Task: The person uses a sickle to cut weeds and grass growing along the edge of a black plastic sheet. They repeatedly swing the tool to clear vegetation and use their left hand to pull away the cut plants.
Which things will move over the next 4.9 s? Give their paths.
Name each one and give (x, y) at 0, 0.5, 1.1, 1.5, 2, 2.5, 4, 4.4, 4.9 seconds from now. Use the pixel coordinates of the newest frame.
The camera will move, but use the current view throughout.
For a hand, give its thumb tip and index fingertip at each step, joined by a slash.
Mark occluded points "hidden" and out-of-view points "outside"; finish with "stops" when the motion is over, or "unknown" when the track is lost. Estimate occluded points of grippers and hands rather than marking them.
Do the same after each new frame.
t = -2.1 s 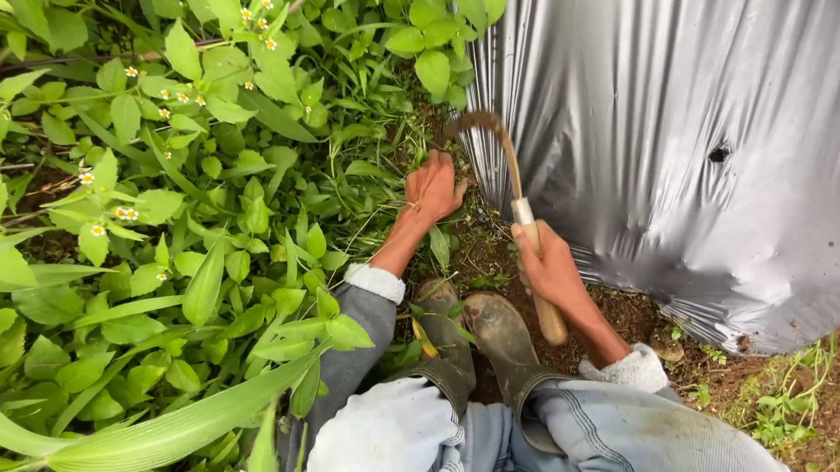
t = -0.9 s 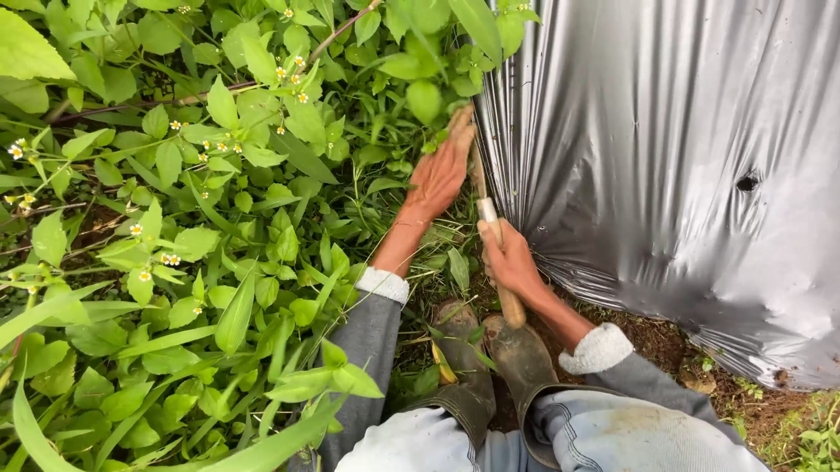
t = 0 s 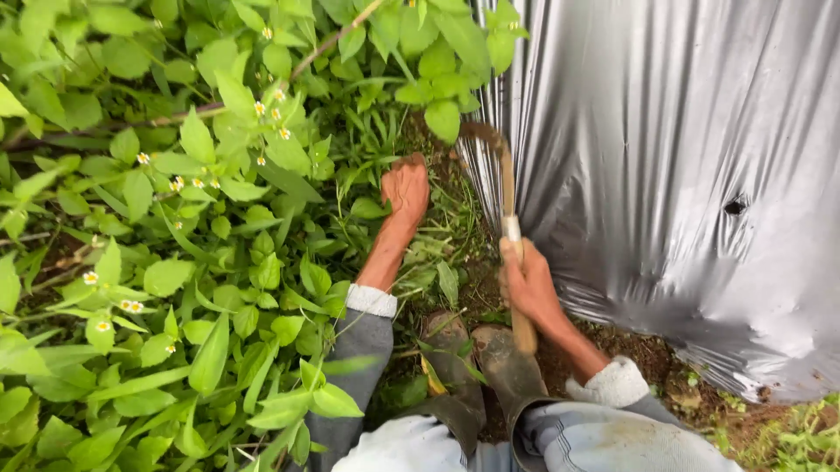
curved sickle with wooden handle: (511, 226) (495, 220) (502, 222) (507, 220) (513, 243) (501, 231) (462, 252) (481, 244) (465, 225)
bunch of cut weeds and grass: (437, 243) (437, 243) (437, 243) (424, 276) (426, 252) (427, 258) (421, 296) stops
left hand: (412, 168)/(413, 170) (404, 181)/(407, 178) (393, 227)/(388, 221) (464, 203)/(415, 186) (427, 210)/(422, 200) (406, 210)/(402, 204) (424, 271)/(398, 240) stops
right hand: (505, 242)/(499, 261) (491, 238)/(485, 259) (498, 242)/(488, 260) (500, 238)/(493, 260) (519, 263)/(507, 284) (503, 252)/(491, 270) (471, 271)/(462, 291) (483, 263)/(476, 281) (465, 247)/(456, 264)

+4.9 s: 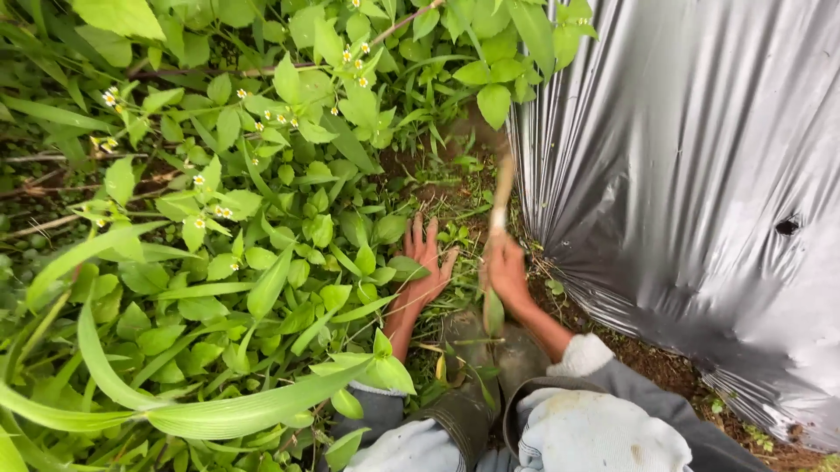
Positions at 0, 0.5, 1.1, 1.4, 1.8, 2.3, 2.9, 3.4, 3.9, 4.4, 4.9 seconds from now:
curved sickle with wooden handle: (499, 215) (499, 217) (482, 199) (486, 177) (484, 174) (482, 200) (479, 168) (472, 197) (474, 225) (514, 203) (476, 230)
right hand: (496, 236)/(485, 252) (498, 234)/(487, 251) (478, 215)/(467, 231) (480, 192)/(468, 206) (479, 191)/(468, 205) (481, 215)/(471, 234) (477, 182)/(466, 199) (472, 223)/(467, 247) (470, 246)/(470, 262) (503, 229)/(492, 241) (474, 256)/(471, 282)

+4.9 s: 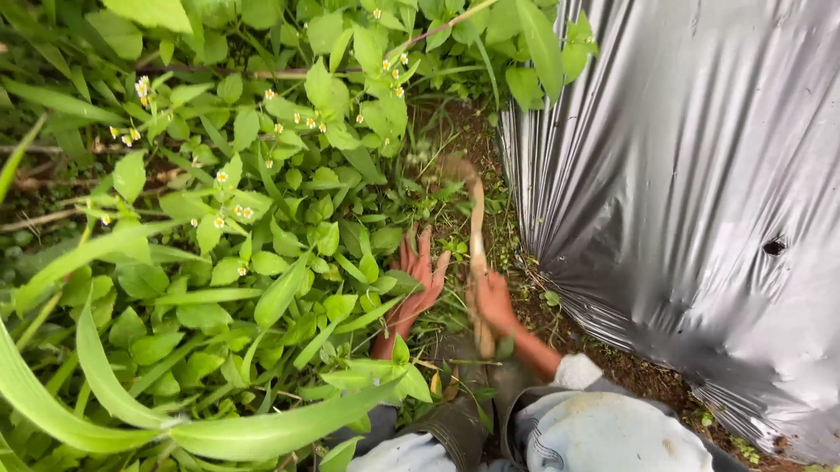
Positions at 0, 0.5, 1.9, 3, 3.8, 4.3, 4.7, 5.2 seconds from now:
curved sickle with wooden handle: (476, 241) (502, 223) (519, 220) (487, 178) (464, 172) (469, 188) (473, 183) (473, 226)
left hand: (447, 250)/(429, 227) (449, 252)/(431, 230) (451, 256)/(434, 230) (444, 247)/(414, 219) (446, 251)/(418, 223) (448, 253)/(423, 226) (457, 262)/(428, 228) (456, 258)/(432, 229)
right hand: (475, 267)/(470, 294) (491, 249)/(483, 265) (510, 242)/(499, 263) (480, 197)/(470, 215) (465, 188)/(456, 214) (471, 210)/(459, 232) (472, 196)/(458, 220) (470, 247)/(470, 276)

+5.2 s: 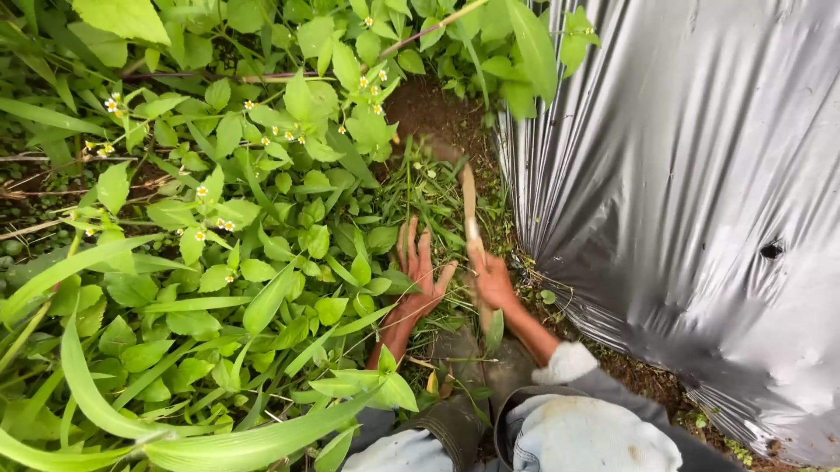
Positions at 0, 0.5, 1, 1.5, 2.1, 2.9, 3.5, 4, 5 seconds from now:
curved sickle with wooden handle: (471, 226) (471, 197) (457, 205) (487, 265) (514, 241) (573, 219) (678, 156) (617, 183) (521, 212)
bunch of cut weeds and grass: (446, 249) (446, 249) (446, 249) (432, 261) (458, 265) (463, 239) stops
long grass stalk with reddish stem: (407, 42) (407, 42) (407, 42) (407, 42) (407, 42) (407, 42) (407, 42) (435, 74) (451, 309)
left hand: (454, 258)/(430, 228) (458, 261)/(434, 230) (456, 258)/(433, 227) (463, 267)/(429, 200) (427, 269)/(433, 237) (447, 290)/(437, 232) (533, 170)/(534, 167) (369, 80)/(402, 66) (446, 236)/(450, 225)
right hand: (469, 247)/(468, 275) (470, 218)/(461, 251) (461, 225)/(458, 250) (497, 290)/(506, 315) (514, 264)/(514, 291) (570, 251)/(554, 267) (652, 208)/(645, 228) (579, 222)/(588, 232) (523, 236)/(531, 260)

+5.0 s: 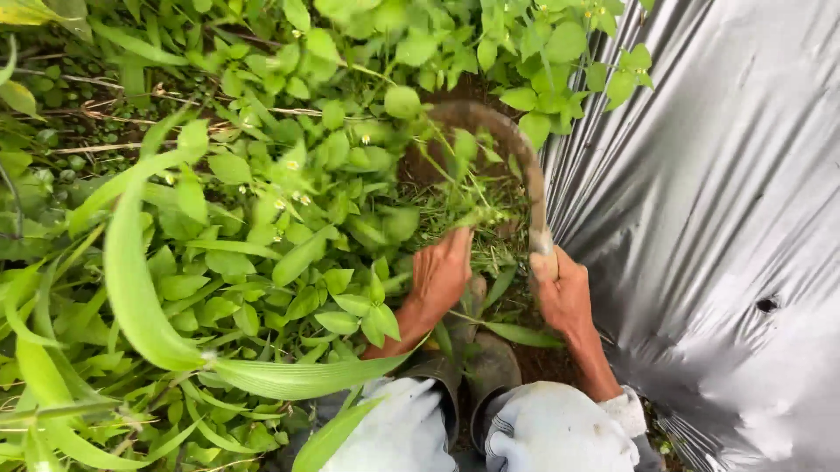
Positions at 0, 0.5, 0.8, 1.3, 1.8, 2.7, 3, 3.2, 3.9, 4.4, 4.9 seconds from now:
curved sickle with wooden handle: (539, 236) (639, 213) (525, 183) (473, 186) (513, 208) (513, 249) (469, 239) (479, 245) (571, 230) (695, 133) (781, 20)
long grass stalk with reddish stem: (459, 315) hidden hidden hidden (436, 288) stops
left hand: (466, 246)/(471, 236) (492, 240)/(493, 224) (476, 218)/(480, 201) (408, 182)/(395, 176) (414, 204)/(405, 208) (411, 233)/(414, 240) (412, 239)/(414, 242) (401, 240)/(406, 241) (489, 229)/(478, 199) (538, 217)/(529, 176) (555, 115)/(563, 101)
right hand: (537, 259)/(541, 282) (628, 231)/(604, 262) (527, 200)/(513, 233) (476, 209)/(484, 235) (508, 234)/(508, 253) (511, 270)/(519, 290) (479, 257)/(486, 272) (484, 270)/(500, 286) (566, 249)/(565, 281) (669, 163)/(667, 198) (760, 91)/(762, 109)

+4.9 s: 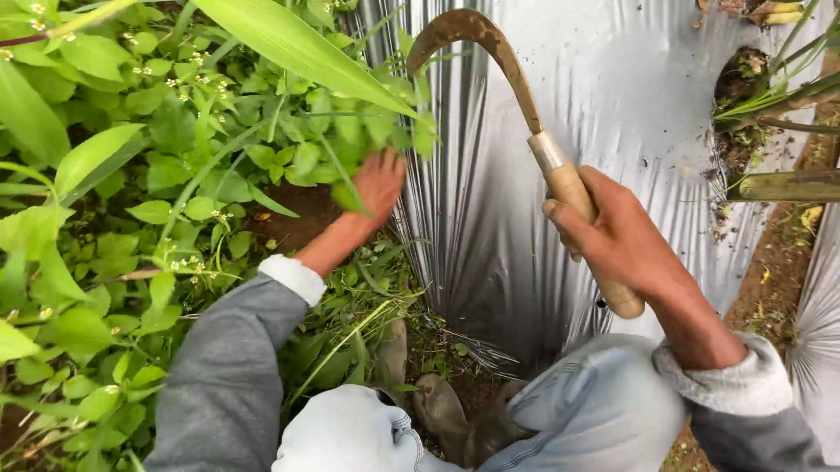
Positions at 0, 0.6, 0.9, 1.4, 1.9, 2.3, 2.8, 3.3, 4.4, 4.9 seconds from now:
curved sickle with wooden handle: (545, 149) (426, 259) (429, 264) (430, 267) (429, 285) (416, 273) (416, 266) (419, 265) (428, 255) (427, 243)
left hand: (401, 181)/(402, 166) (350, 203)/(349, 209) (343, 223)/(345, 222) (340, 227)/(346, 218) (356, 225)/(346, 204) (345, 214)/(339, 216) stops
right hand: (550, 210)/(556, 217) (416, 282)/(420, 295) (417, 286)/(419, 304) (418, 285)/(415, 301) (414, 298)/(417, 318) (412, 284)/(409, 303) (403, 278)/(404, 301) (404, 279)/(408, 303) (414, 265)/(409, 285) (411, 254)/(407, 274)

